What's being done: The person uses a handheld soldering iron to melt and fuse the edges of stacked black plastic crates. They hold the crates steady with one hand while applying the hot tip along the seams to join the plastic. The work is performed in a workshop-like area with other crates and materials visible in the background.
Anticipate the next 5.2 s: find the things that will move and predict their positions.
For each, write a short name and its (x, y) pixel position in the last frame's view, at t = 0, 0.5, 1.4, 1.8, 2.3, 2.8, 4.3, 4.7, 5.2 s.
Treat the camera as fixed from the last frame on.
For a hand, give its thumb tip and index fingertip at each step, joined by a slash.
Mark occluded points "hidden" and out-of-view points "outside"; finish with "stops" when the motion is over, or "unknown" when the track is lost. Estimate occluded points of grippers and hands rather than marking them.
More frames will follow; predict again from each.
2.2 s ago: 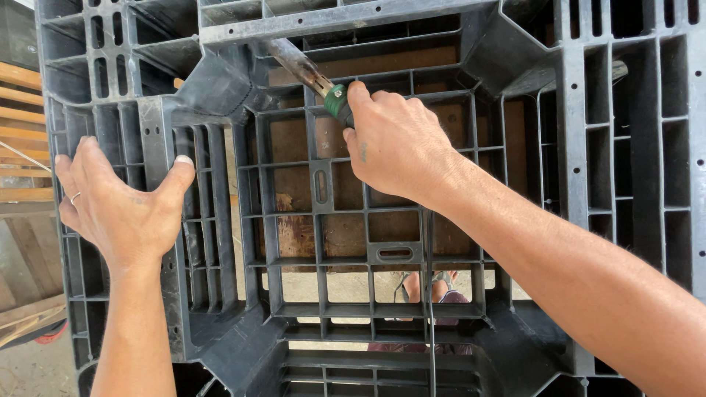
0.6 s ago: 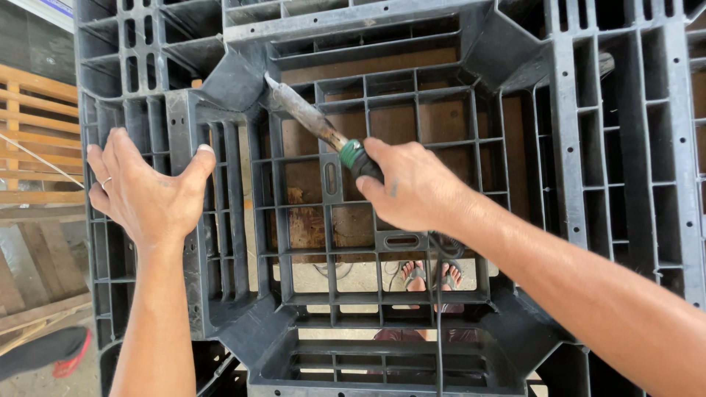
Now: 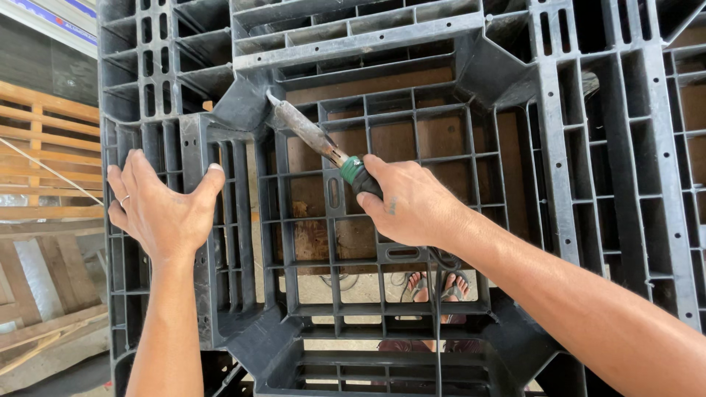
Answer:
soldering iron with green and black handle: (349, 167) (352, 165) (349, 159) (350, 162) (347, 153) (349, 154) (347, 148) (347, 153) (343, 145)
right hand: (368, 200)/(374, 174) (369, 194)/(376, 173) (367, 193)/(374, 166) (365, 194)/(373, 172) (363, 185)/(373, 173) (364, 186)/(374, 171) (360, 180)/(372, 165) (363, 185)/(374, 172) (356, 178)/(365, 152)

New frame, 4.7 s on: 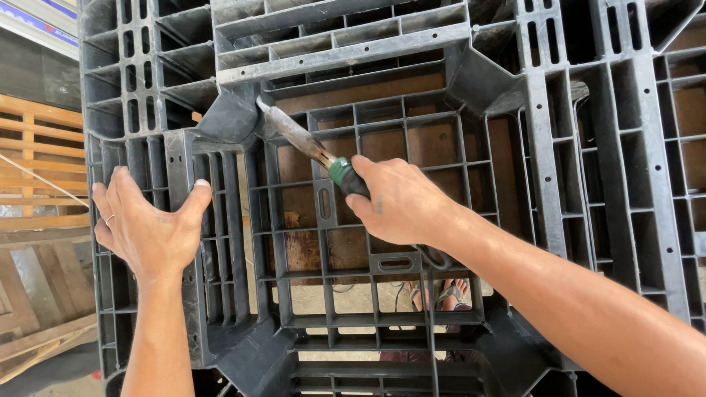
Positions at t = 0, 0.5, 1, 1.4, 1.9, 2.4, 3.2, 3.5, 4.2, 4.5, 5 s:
soldering iron with green and black handle: (336, 168) (332, 160) (336, 144) (332, 158) (333, 150) (339, 166) (330, 143) (332, 160) (331, 177) (342, 193) (325, 170)
right hand: (354, 200)/(364, 186) (347, 193)/(356, 166) (349, 174)/(361, 168) (349, 193)/(361, 182) (350, 183)/(364, 173) (357, 198)/(367, 189) (346, 174)/(359, 171) (351, 193)/(363, 187) (346, 208)/(362, 199) (365, 228)/(375, 221) (337, 204)/(352, 195)

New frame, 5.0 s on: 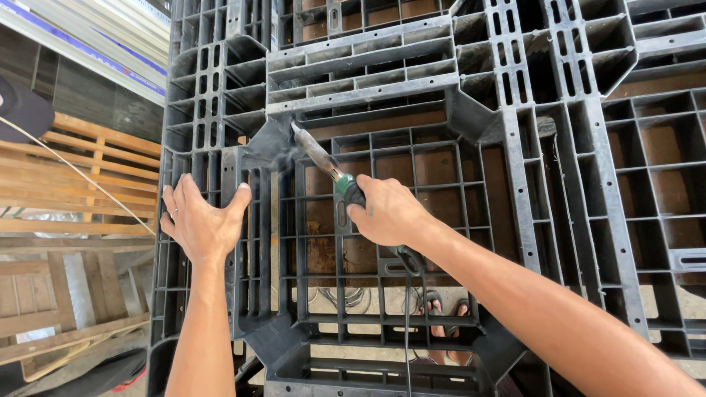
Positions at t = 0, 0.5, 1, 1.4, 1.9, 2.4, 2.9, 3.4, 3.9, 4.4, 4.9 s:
soldering iron with green and black handle: (343, 182) (354, 186) (343, 181) (349, 188) (350, 190) (348, 178) (341, 176) (338, 227) (284, 238) (266, 246) (262, 251)
left hand: (251, 185)/(183, 169) (249, 181)/(182, 168) (242, 184)/(177, 172) (242, 185)/(180, 173) (243, 185)/(180, 172) (244, 185)/(181, 172) (243, 184)/(180, 173) (222, 180)/(176, 172) (187, 194)/(176, 171) (199, 199)/(178, 174) (202, 199)/(178, 174)
right hand: (352, 209)/(365, 204) (364, 214)/(376, 206) (354, 208)/(364, 198) (361, 215)/(369, 204) (364, 217)/(371, 206) (361, 205)/(369, 197) (350, 200)/(360, 190) (346, 257)/(355, 248) (272, 270)/(283, 255) (250, 278)/(277, 250) (248, 282)/(262, 270)

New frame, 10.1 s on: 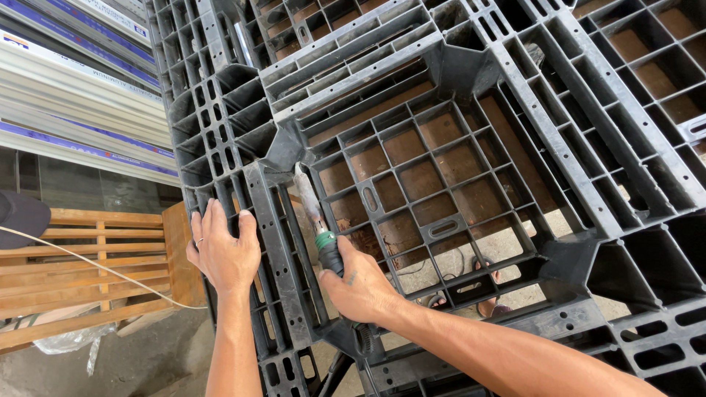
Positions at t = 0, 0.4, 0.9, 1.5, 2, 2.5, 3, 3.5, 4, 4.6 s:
right hand: (326, 276)/(336, 267) (326, 277)/(335, 263) (331, 273)/(337, 260) (326, 269)/(334, 256) (326, 269)/(335, 256) (325, 270)/(333, 256) (327, 262)/(337, 245) (329, 263)/(338, 235) (329, 270)/(339, 243) (329, 267)/(338, 249)

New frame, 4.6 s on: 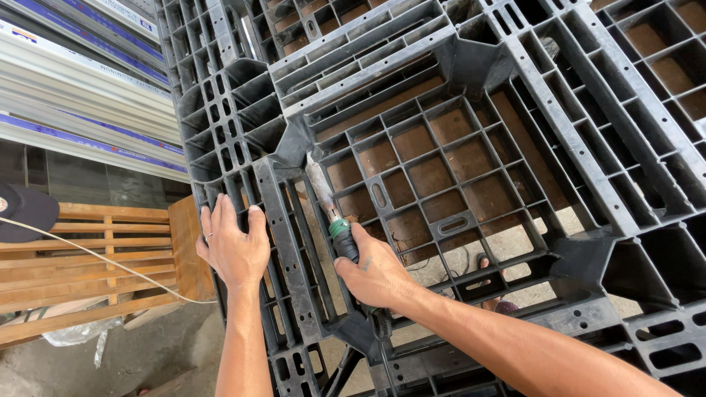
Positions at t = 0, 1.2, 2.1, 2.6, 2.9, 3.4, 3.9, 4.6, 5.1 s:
soldering iron with green and black handle: (339, 225) (345, 214) (345, 215) (352, 211) (342, 221) (342, 219) (341, 220) (335, 224) (340, 218)
right hand: (339, 262)/(347, 244) (347, 249)/(355, 220) (348, 251)/(351, 236) (354, 247)/(354, 236) (347, 257)/(348, 241) (344, 254)/(347, 243) (341, 256)/(345, 243) (339, 260)/(342, 253) (343, 253)/(348, 247)

